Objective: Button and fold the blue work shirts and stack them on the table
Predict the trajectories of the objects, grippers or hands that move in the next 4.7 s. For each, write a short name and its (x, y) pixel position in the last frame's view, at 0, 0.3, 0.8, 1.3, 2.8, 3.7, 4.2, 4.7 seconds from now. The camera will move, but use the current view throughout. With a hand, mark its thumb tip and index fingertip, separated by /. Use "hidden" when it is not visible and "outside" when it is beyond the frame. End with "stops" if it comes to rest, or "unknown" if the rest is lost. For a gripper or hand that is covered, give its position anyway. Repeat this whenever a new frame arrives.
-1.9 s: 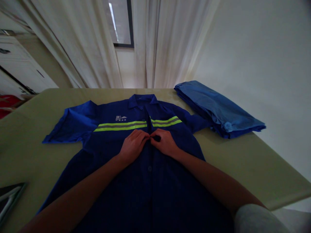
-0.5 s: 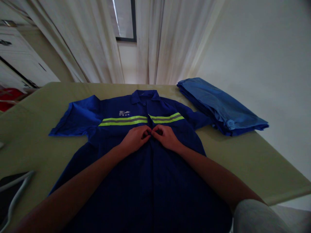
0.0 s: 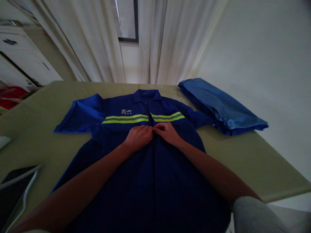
blue work shirt with reflective stripes: (151, 154) (152, 156) (149, 147) stops
left hand: (151, 132)/(149, 133) (153, 132)/(155, 125) (149, 118)/(150, 117) (152, 141)/(153, 140) (152, 143)/(156, 137) stops
right hand: (152, 129)/(152, 131) (157, 131)/(154, 127) (153, 142)/(159, 140) (160, 140)/(159, 141) (155, 143)/(155, 141) stops

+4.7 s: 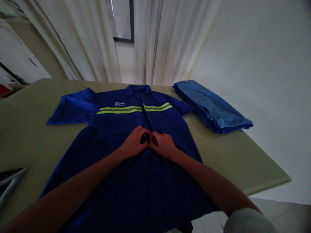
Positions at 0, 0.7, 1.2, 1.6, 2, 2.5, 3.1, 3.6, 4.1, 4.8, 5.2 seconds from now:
blue work shirt with reflective stripes: (143, 146) (142, 146) (141, 144) (137, 135) stops
left hand: (146, 141)/(151, 136) (147, 139)/(147, 142) (147, 133)/(151, 131) (145, 128)/(144, 130) (147, 149)/(147, 147) (147, 148)/(147, 149) (145, 150)/(146, 150) (146, 149)/(146, 150) (147, 151)/(147, 151) (149, 150)/(146, 151) (146, 150)/(145, 150)
right hand: (150, 141)/(150, 140) (150, 136)/(150, 139) (149, 143)/(148, 138) (148, 150)/(153, 148) (156, 144)/(157, 147) (150, 148)/(151, 148) (153, 149)/(151, 149) (152, 150)/(149, 149) stops

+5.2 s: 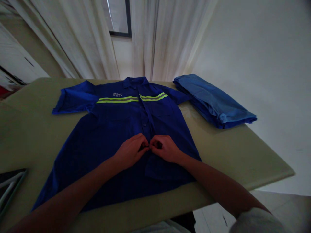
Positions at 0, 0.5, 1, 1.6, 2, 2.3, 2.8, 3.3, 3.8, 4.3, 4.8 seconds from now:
blue work shirt with reflective stripes: (136, 132) (136, 132) (135, 134) (135, 138) (134, 139) (134, 145) (133, 142) stops
left hand: (147, 147)/(146, 147) (147, 145)/(145, 147) (147, 148)/(149, 146) (145, 190)/(149, 178) (141, 195)/(158, 189) unknown
right hand: (151, 148)/(150, 148) (150, 145)/(150, 145) (153, 142)/(154, 145) (150, 159)/(142, 149) (152, 150)/(149, 128) (153, 149)/(150, 130) (156, 138)/(155, 125) (183, 111)/(186, 103) (187, 94)/(190, 99) (191, 88)/(194, 87) (189, 93)/(187, 89)

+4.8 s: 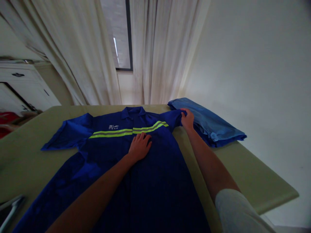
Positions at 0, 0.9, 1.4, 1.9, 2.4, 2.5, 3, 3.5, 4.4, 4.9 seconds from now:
blue work shirt with reflective stripes: (130, 164) (127, 166) (127, 167) (128, 167) (125, 169) (125, 169) (125, 170) (127, 168) (129, 169) (129, 170)
left hand: (151, 142)/(150, 137) (168, 190)/(171, 166) (180, 190)/(174, 181) (180, 181)/(180, 162) outside/(196, 232) outside (194, 227)/(189, 219) (155, 136)/(155, 130) (143, 136)/(143, 128) (147, 145)/(149, 143)
right hand: (181, 115)/(179, 111) (182, 119)/(182, 115) (181, 111)/(181, 108) (182, 120)/(187, 116) (186, 127)/(191, 123) (186, 127)/(189, 124) (190, 125)/(190, 127) (172, 128)/(167, 120) (158, 140)/(154, 132) (156, 144)/(151, 135)

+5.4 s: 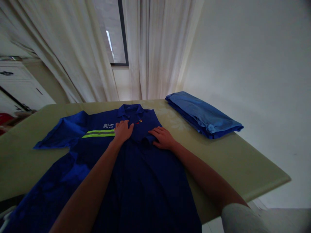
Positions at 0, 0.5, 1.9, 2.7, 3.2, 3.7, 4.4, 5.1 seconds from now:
blue work shirt with reflective stripes: (128, 164) (126, 161) (123, 167) (124, 167) (123, 168) (123, 166) (123, 164) (127, 155)
left hand: (134, 126)/(133, 125) (139, 121)/(136, 121) (48, 116)/(46, 117) (77, 144)/(86, 138) (89, 144)/(97, 137) (107, 147)/(105, 147) (106, 130)/(102, 123) (121, 108)/(118, 105)
right hand: (152, 140)/(148, 133) (152, 139)/(146, 131) (151, 139)/(145, 137) (151, 139)/(145, 136) (148, 144)/(144, 137) stops

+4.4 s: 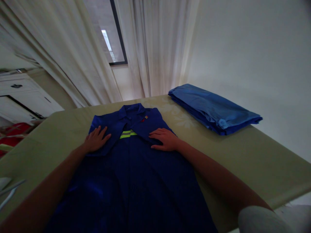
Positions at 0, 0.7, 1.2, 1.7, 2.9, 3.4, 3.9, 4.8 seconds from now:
blue work shirt with reflective stripes: (129, 167) (132, 157) (130, 157) (132, 156) (134, 157) (133, 158) (133, 159) (129, 161)
left hand: (109, 133)/(105, 127) (122, 109)/(120, 106) (123, 115)/(122, 114) (119, 116)/(120, 115) (108, 119)/(111, 117) unknown
right hand: (151, 148)/(148, 138) (152, 147)/(148, 138) (152, 144)/(149, 138) (145, 123)/(147, 122) (146, 115)/(146, 113) (148, 113)/(147, 112) stops

